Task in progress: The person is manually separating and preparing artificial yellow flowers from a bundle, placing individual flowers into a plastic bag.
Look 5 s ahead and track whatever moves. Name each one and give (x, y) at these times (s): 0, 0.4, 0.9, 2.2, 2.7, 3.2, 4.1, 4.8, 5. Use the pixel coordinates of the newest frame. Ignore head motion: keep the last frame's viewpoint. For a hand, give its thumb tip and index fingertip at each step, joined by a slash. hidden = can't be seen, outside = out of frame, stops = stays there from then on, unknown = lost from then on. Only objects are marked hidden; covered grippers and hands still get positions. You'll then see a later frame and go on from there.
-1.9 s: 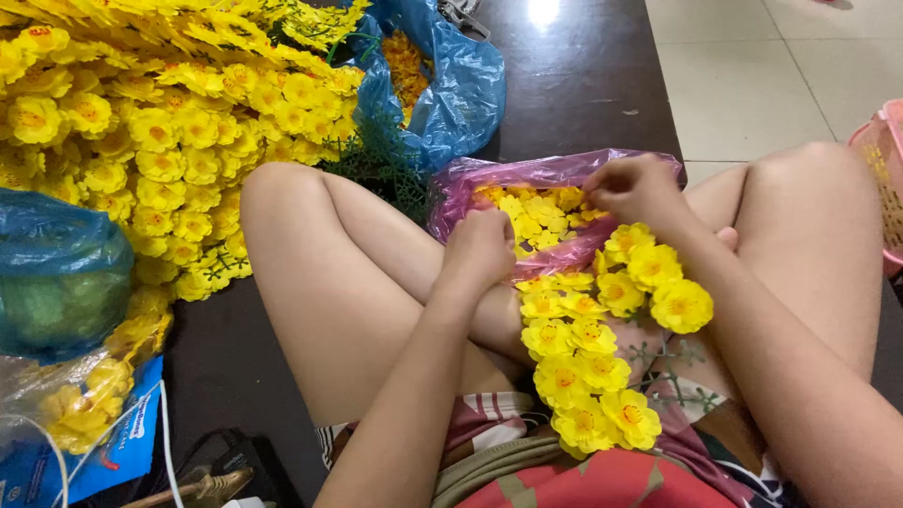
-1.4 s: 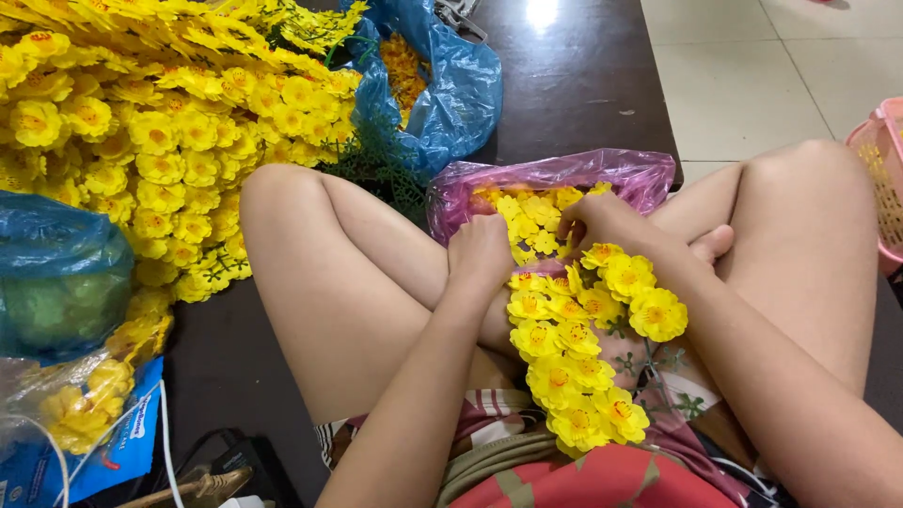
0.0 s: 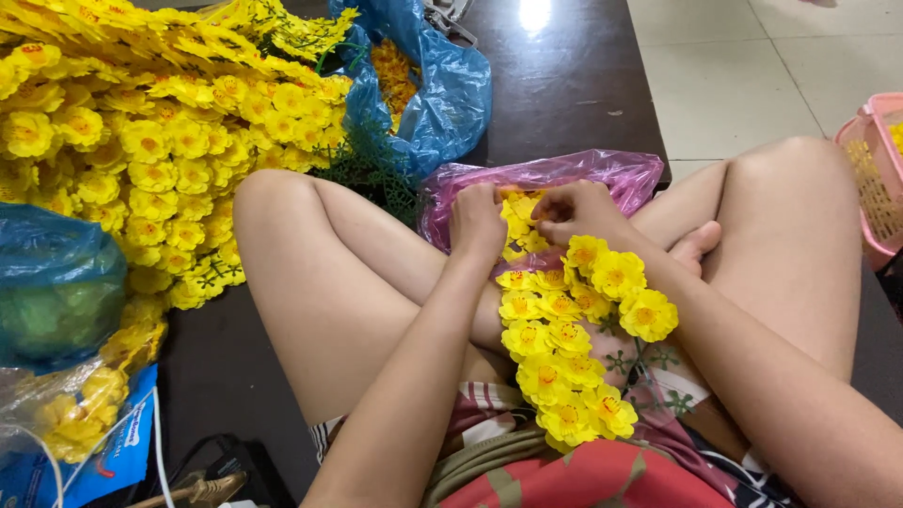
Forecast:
yellow artificial flower: hidden hidden hidden (521, 205) (531, 200) (534, 202) (538, 193) (539, 198) (540, 200)
left hand: (500, 206)/(504, 207) (503, 211)/(496, 199) (510, 203)/(513, 204) (521, 185)/(518, 186) (532, 186)/(529, 204) (538, 189)/(528, 170) (533, 193)/(526, 181) (536, 190)/(535, 189) (540, 185)/(535, 191)
right hand: (541, 229)/(536, 221) (543, 221)/(538, 213) (541, 223)/(539, 213) (548, 204)/(542, 193) (535, 207)/(539, 204) (535, 205)/(538, 204) (539, 203)/(546, 196) (545, 198)/(543, 189) (546, 201)/(542, 190)

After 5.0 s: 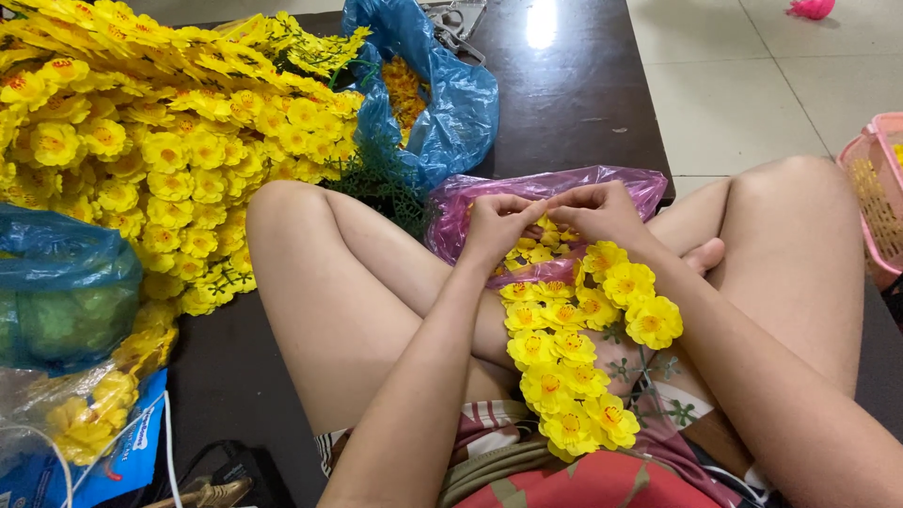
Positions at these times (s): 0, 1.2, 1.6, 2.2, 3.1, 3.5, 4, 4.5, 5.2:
yellow artificial flower: (545, 213) (541, 211) (547, 211) (519, 198) (542, 206) (551, 207) (532, 216) (520, 207) (547, 193)
left hand: (545, 199)/(540, 204) (541, 201)/(539, 203) (541, 212)/(541, 212) (519, 200)/(510, 184) (535, 200)/(534, 193) (554, 210)/(557, 200) (533, 205)/(536, 202) (516, 198)/(516, 199) (510, 189)/(508, 182)
right hand: (551, 214)/(547, 204) (544, 215)/(544, 202) (555, 208)/(556, 203) (556, 205)/(552, 189) (538, 217)/(544, 206) (547, 217)/(559, 206) (701, 176)/(714, 167) (684, 174)/(718, 161) (541, 200)/(539, 191)

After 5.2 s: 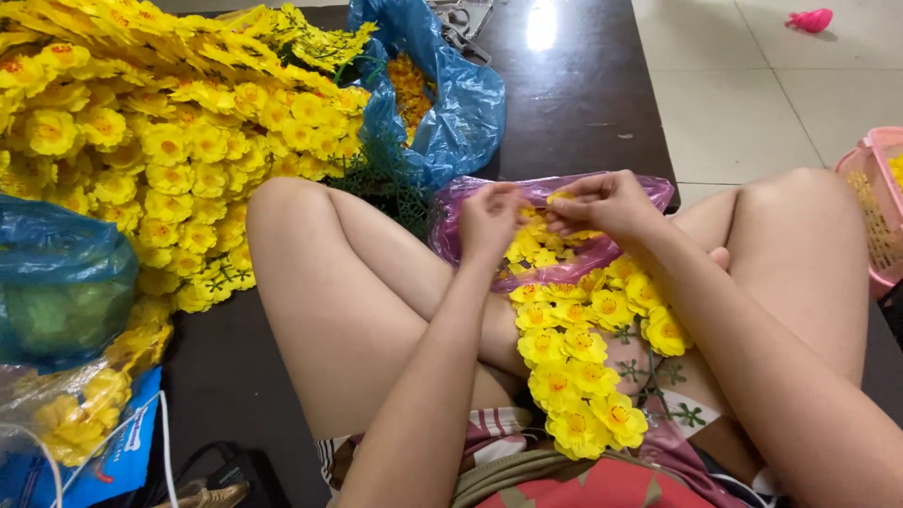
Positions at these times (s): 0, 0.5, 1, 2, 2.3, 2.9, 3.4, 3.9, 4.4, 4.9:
yellow artificial flower: (559, 199) (590, 200) (572, 211) (585, 196) (568, 201) (574, 195) (582, 196) (585, 195) (561, 191) (551, 201)
left hand: (520, 193)/(518, 186) (515, 231)/(520, 221) (535, 250)/(556, 229) (546, 229)/(535, 210) (541, 209)/(532, 202) (531, 195)/(529, 193) (561, 222)/(560, 192) (543, 198)/(539, 196) (536, 202)/(532, 196) (545, 205)/(543, 200)
right hand: (553, 206)/(550, 197) (576, 205)/(578, 195) (573, 210)/(575, 200) (574, 216)/(580, 187) (547, 230)/(557, 187) (557, 207)/(570, 190) (569, 205)/(580, 195) (566, 206)/(581, 194) (553, 193)/(552, 183) (549, 205)/(546, 192)

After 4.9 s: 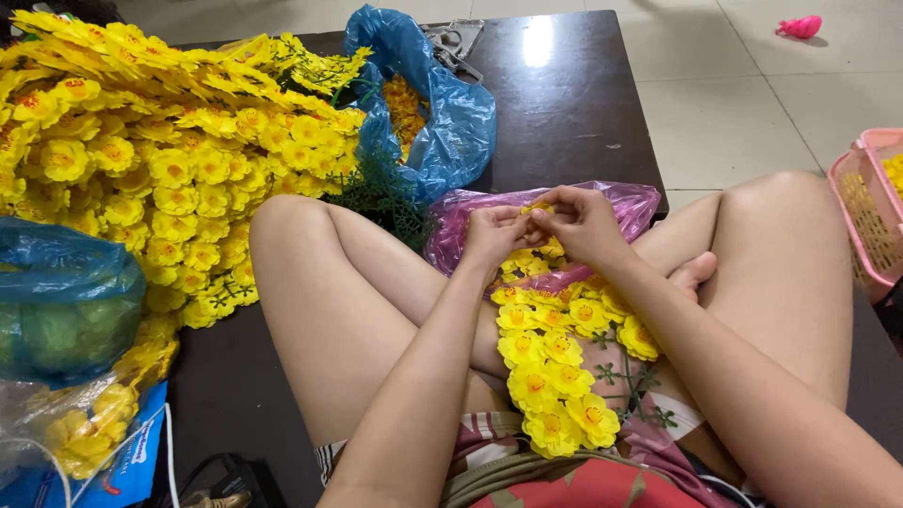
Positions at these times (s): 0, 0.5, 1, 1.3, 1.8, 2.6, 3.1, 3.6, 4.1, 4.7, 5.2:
left hand: (532, 213)/(532, 208) (525, 208)/(524, 208) (529, 208)/(531, 205) (529, 209)/(530, 203) (530, 208)/(532, 200) (529, 214)/(529, 210) (531, 214)/(529, 207) (528, 227)/(529, 212) (530, 227)/(532, 212) (526, 229)/(538, 220) (534, 236)/(541, 235)
right hand: (534, 212)/(531, 200) (532, 227)/(532, 214) (537, 227)/(538, 217) (537, 226)/(538, 218) (529, 226)/(536, 214) (534, 227)/(542, 218) (539, 225)/(543, 220) (533, 228)/(541, 219) (532, 231)/(541, 217) (534, 235)/(540, 221) (540, 230)/(543, 222)

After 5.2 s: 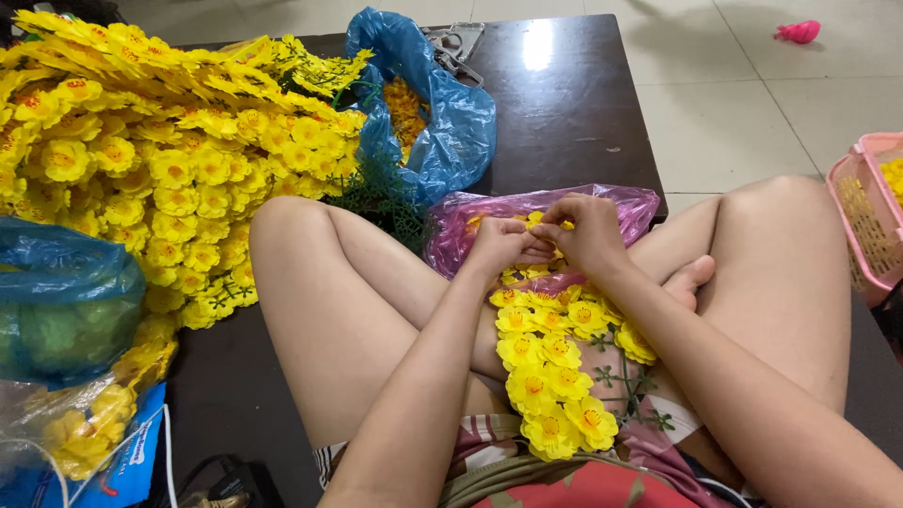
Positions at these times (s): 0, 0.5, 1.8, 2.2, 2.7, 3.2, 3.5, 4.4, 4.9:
yellow artificial flower: (538, 219) (548, 219) (570, 199) (564, 205) (559, 210) (557, 211) (557, 210) (559, 202) (563, 201)
left hand: (535, 237)/(542, 236) (534, 237)/(547, 227) (547, 253)/(549, 255) (533, 221)/(535, 216) (538, 228)/(530, 213) (532, 229)/(530, 216) (527, 231)/(532, 217) (524, 224)/(529, 207) (527, 228)/(529, 209)
right hand: (541, 231)/(544, 223) (532, 227)/(547, 201) (551, 202)/(562, 191) (545, 227)/(559, 196) (548, 231)/(555, 196) (544, 232)/(553, 197) (539, 232)/(552, 198) (534, 208)/(546, 195) (540, 220)/(554, 194)

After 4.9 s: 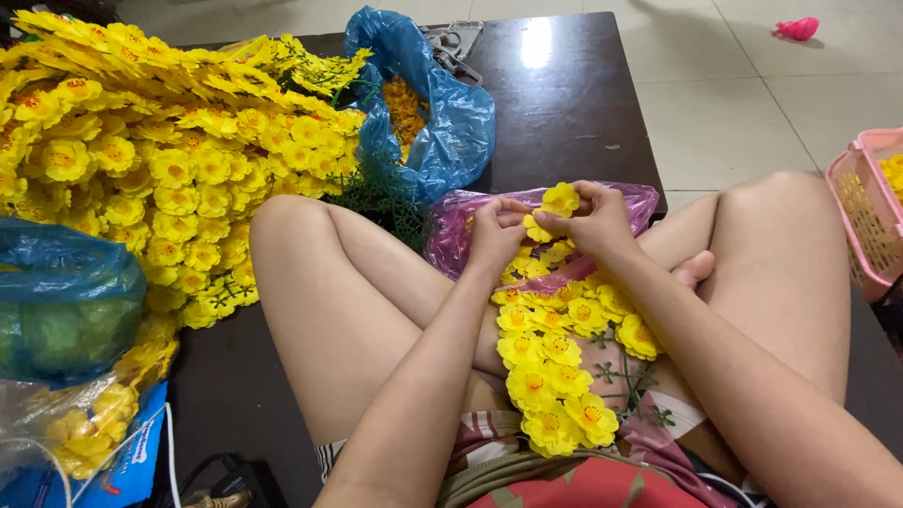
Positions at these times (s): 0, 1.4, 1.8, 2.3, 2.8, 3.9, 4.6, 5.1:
left hand: (525, 227)/(527, 207) (537, 212)/(527, 208) (532, 199)/(532, 209) (540, 215)/(536, 223) (539, 204)/(533, 214) (536, 220)/(525, 213) (530, 225)/(523, 217) (540, 234)/(538, 221)
right hand: (538, 218)/(551, 192) (543, 213)/(559, 193) (542, 210)/(559, 190) (542, 217)/(561, 193) (545, 211)/(560, 191) (542, 228)/(546, 204) (538, 236)/(550, 207) (541, 240)/(552, 212)

